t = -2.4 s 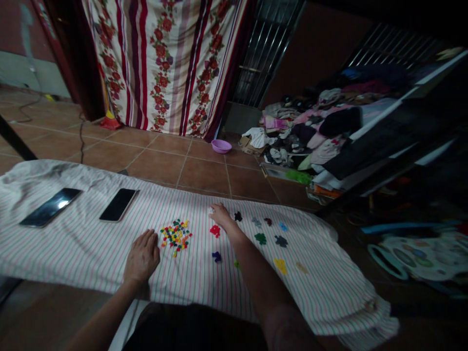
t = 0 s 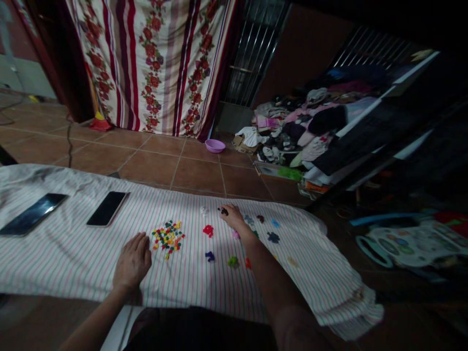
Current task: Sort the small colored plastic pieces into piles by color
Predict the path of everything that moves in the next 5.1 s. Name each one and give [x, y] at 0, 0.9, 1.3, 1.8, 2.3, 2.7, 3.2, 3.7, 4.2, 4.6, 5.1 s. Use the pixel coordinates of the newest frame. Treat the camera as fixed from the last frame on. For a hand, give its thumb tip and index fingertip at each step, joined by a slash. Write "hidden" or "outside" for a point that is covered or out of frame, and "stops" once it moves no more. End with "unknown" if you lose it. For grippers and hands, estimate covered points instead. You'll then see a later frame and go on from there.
right hand: [222, 216]/[220, 208] [253, 214]/[247, 210] [256, 227]/[253, 222] [246, 223]/[245, 216] [243, 220]/[242, 214] [244, 221]/[242, 213] [251, 218]/[245, 214] [230, 225]/[223, 219] [187, 246]/[180, 241] [183, 239]/[184, 234] [185, 239]/[185, 237]

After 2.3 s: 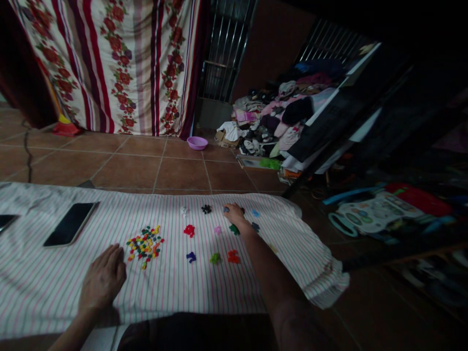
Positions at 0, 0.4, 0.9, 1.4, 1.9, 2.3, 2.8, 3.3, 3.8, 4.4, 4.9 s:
small red plastic piece: hidden hidden hidden hidden hidden [162, 240] [163, 239] [180, 233] [194, 227] [195, 229] [188, 229]
right hand: [225, 214]/[224, 208] [226, 215]/[224, 207] [232, 211]/[226, 208] [210, 221]/[204, 216] [167, 249]/[160, 246] [163, 243]/[165, 237] [165, 242]/[165, 241] unknown

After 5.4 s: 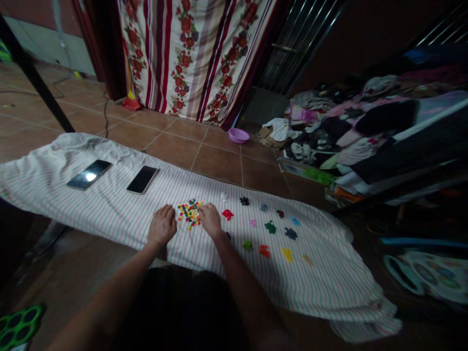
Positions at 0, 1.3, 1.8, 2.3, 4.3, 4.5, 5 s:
small dark gray plastic piece: hidden [209, 210] [225, 214] [245, 222] [296, 236] hidden hidden
right hand: [201, 212]/[196, 209] [210, 211]/[208, 210] [227, 215]/[227, 213] [246, 223]/[246, 221] [301, 242]/[297, 235] [280, 235]/[275, 230] [223, 223]/[217, 220]

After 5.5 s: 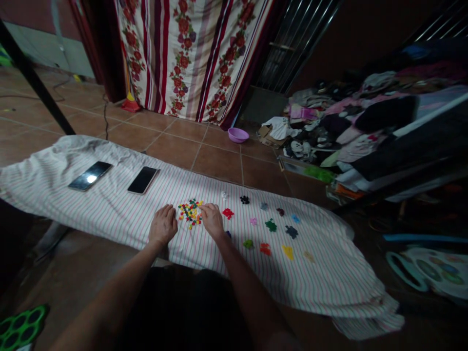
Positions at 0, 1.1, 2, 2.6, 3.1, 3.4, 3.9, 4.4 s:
small dark gray plastic piece: hidden [197, 204] [218, 209] [260, 225] [288, 235] [291, 236] [288, 234] [298, 241]
right hand: [203, 211]/[197, 208] [197, 206]/[195, 206] [219, 213]/[216, 208] [263, 230]/[258, 224] [292, 239]/[289, 234] [294, 240]/[291, 236] [292, 238]/[287, 235] [305, 248]/[298, 241]

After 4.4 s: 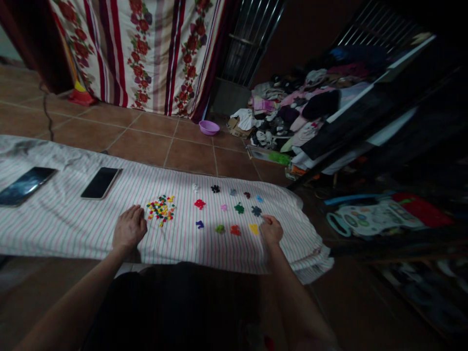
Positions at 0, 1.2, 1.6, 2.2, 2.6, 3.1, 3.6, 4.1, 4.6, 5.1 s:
small black plastic piece: hidden hidden hidden hidden hidden [160, 208] [194, 195] [216, 190] stops
right hand: [267, 222]/[262, 217] [207, 213]/[200, 210] [170, 214]/[164, 212] [164, 214]/[159, 216] [159, 215]/[158, 215] [160, 211]/[160, 212] [195, 199]/[191, 196] [219, 192]/[216, 189] stops

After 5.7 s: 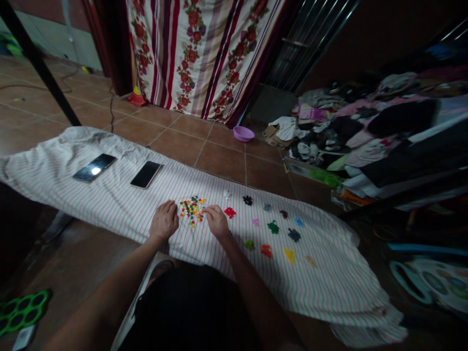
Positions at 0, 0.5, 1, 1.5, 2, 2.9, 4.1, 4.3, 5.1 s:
small dark gray plastic piece: hidden hidden hidden hidden hidden [186, 203] [240, 221] [257, 226] [301, 241]
right hand: [208, 213]/[201, 211] [198, 213]/[192, 210] [196, 211]/[189, 207] [191, 207]/[186, 205] [188, 207]/[186, 206] [186, 207]/[186, 205] [240, 224]/[239, 221] [259, 232]/[256, 227] [307, 246]/[302, 242]

